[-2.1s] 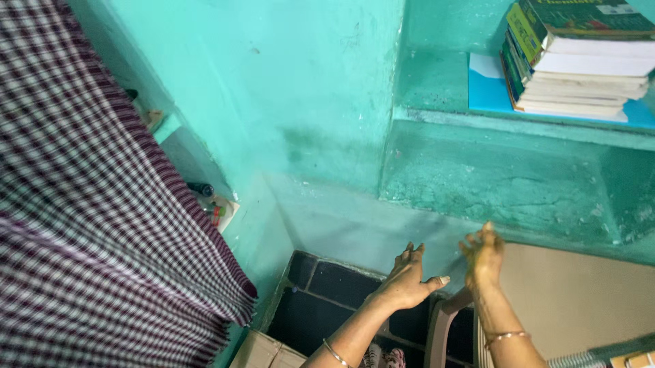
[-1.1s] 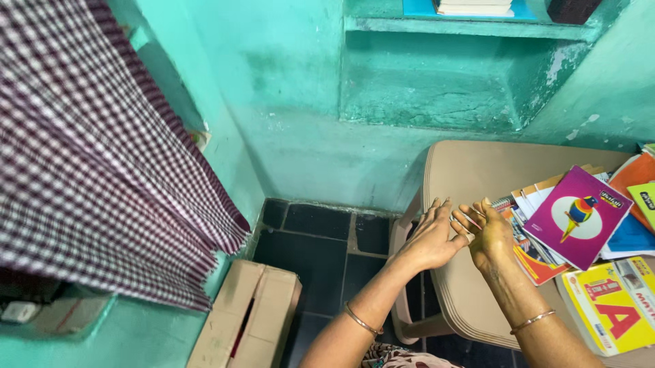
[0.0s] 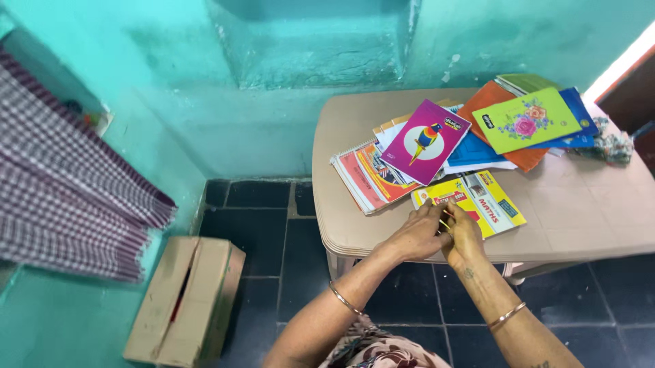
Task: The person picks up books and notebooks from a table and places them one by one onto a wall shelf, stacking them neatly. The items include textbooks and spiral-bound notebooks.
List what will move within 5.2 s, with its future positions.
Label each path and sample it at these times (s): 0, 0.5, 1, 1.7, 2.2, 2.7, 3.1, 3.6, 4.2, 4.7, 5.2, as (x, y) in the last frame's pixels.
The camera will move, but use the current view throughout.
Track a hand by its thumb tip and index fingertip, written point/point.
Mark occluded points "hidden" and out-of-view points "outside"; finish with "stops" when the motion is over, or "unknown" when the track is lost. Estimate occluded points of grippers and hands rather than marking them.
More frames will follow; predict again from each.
green floral notebook with blue notebooks: (529, 122) (529, 122) (529, 122) (529, 122) (529, 122) (523, 123) (546, 134) (589, 186) (574, 181) stops
orange-covered English book: (496, 118) (496, 118) (496, 118) (496, 118) (496, 118) (496, 118) (496, 118) (510, 119) (527, 110) (576, 126) (580, 139)
left hand: (450, 235)/(443, 200) (445, 223)/(437, 198) (547, 207)/(527, 186) (553, 169)/(531, 164) (512, 142)/(482, 149) (519, 134)/(503, 142) (538, 146)/(512, 152) (514, 138)/(502, 150) (534, 119)/(523, 123) (575, 133)/(566, 134) (575, 146)/(561, 143)
right hand: (453, 205)/(442, 205) (464, 203)/(456, 202) (570, 190)/(562, 190) (581, 177)/(571, 178) (569, 160)/(560, 166) (548, 143)/(543, 149) (580, 146)/(577, 146) (626, 186)/(610, 181) (614, 201)/(612, 209) (634, 131)/(594, 140) (612, 138)/(596, 135)

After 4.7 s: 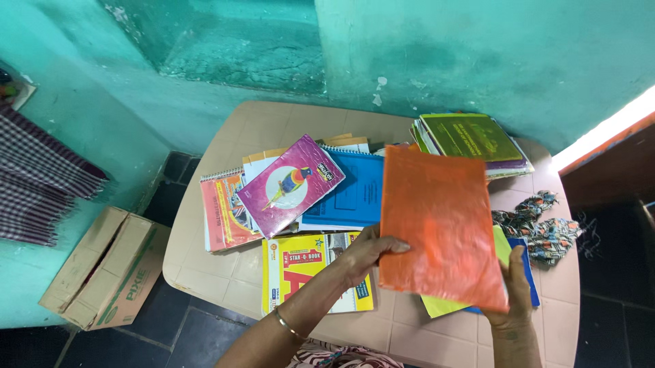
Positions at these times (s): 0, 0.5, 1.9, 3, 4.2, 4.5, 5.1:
orange-covered English book: (440, 225) (414, 255) (121, 255) (48, 113) outside outside outside
left hand: (403, 247)/(408, 239) (369, 274)/(378, 255) (68, 271)/(96, 246) (25, 113)/(46, 101) outside outside outside
right hand: (517, 251)/(475, 243) (458, 262)/(455, 247) (175, 245)/(187, 230) (106, 133)/(130, 123) (147, 8)/outside outside outside

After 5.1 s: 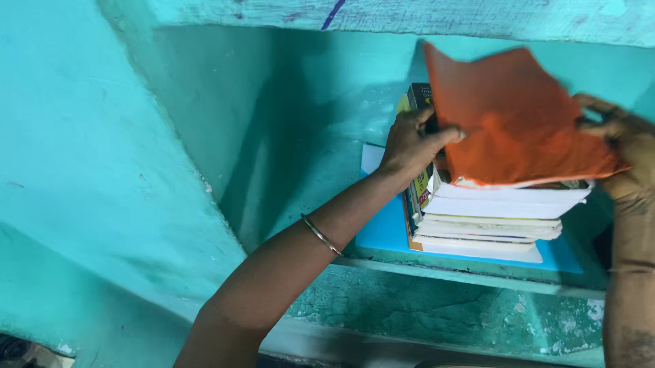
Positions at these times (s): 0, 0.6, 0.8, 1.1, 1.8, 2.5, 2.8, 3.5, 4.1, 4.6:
orange-covered English book: (515, 121) (487, 127) (485, 130) (478, 125) (471, 126) (474, 142) (474, 142) (474, 142) (474, 142) hidden
left hand: (461, 135)/(460, 119) (443, 135)/(407, 117) (433, 122)/(406, 106) (431, 126)/(402, 110) (411, 147)/(386, 132) (386, 186)/(382, 162) (390, 188)/(382, 159) (405, 235)/(400, 200) outside outside
right hand: (592, 130)/(584, 110) (546, 132)/(539, 114) (540, 129)/(534, 113) (542, 125)/(531, 115) (572, 151)/(542, 133) (582, 221)/(552, 195) (577, 231)/(558, 197) (580, 245)/(555, 223) outside/(458, 351) outside

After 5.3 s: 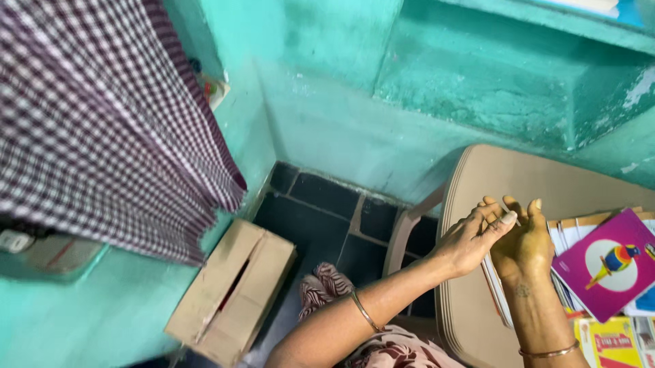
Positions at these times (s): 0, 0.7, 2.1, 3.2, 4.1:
left hand: (509, 220)/(497, 212) (520, 334)/(508, 296) outside outside outside
right hand: (540, 203)/(507, 202) (553, 290)/(513, 276) outside outside outside

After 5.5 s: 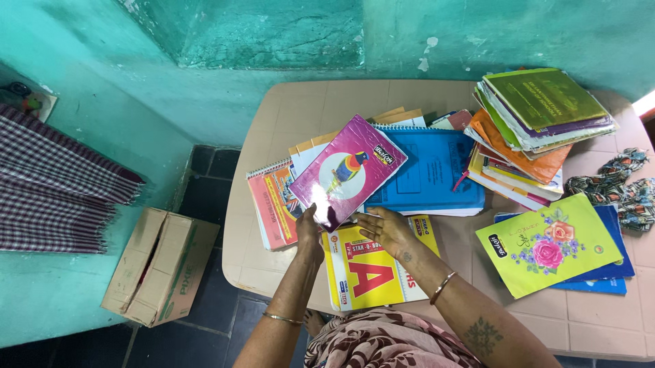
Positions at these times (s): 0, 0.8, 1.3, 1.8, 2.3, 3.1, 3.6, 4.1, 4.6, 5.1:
magenta parrot notebook: (348, 172) (351, 169) (358, 165) (496, 155) (541, 205) (546, 221) (545, 231) stops
blue spiral notebook: (425, 171) (425, 171) (425, 171) (425, 171) (425, 171) (424, 171) (423, 185) (425, 201) (406, 195) (436, 204)
left hand: (312, 207)/(311, 209) (308, 206)/(311, 205) (314, 202)/(326, 197) (365, 193)/(374, 191) (399, 177)/(405, 174) (396, 152)/(383, 117) (391, 167)/(379, 153) (415, 178)/(404, 173) (385, 187)/(376, 183) (371, 193)/(374, 190)
right hand: (372, 209)/(367, 210) (352, 204)/(349, 208) (364, 197)/(365, 185) (472, 200)/(482, 192) (505, 220)/(497, 223) (499, 221)/(479, 226) (465, 226)/(450, 231) (454, 223)/(437, 230) (441, 205)/(420, 207) (485, 209)/(480, 187)

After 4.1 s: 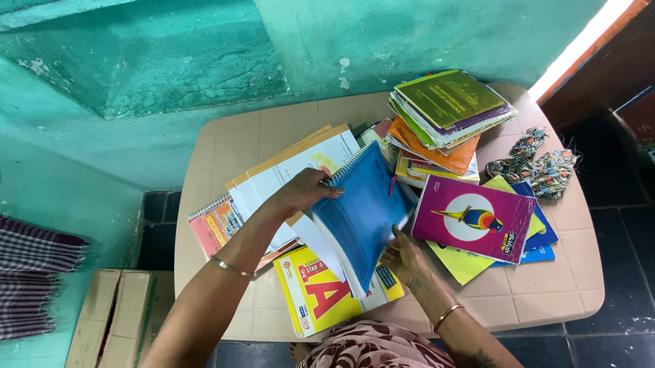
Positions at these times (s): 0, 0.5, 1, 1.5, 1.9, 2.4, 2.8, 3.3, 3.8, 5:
blue spiral notebook: (360, 213) (319, 227) (336, 245) (384, 238) (398, 254) (362, 307) outside outside outside outside
left hand: (341, 194)/(333, 191) (297, 212)/(293, 208) (285, 219)/(298, 213) (325, 226)/(326, 199) (333, 225)/(334, 212) (315, 252)/(318, 230) (189, 340)/(212, 302) outside outside outside
right hand: (394, 228)/(383, 236) (370, 214)/(356, 219) (395, 215)/(392, 194) (429, 217)/(423, 202) (431, 220)/(424, 201) (412, 238)/(404, 216) (319, 303)/(310, 278) outside outside outside/(19, 209)

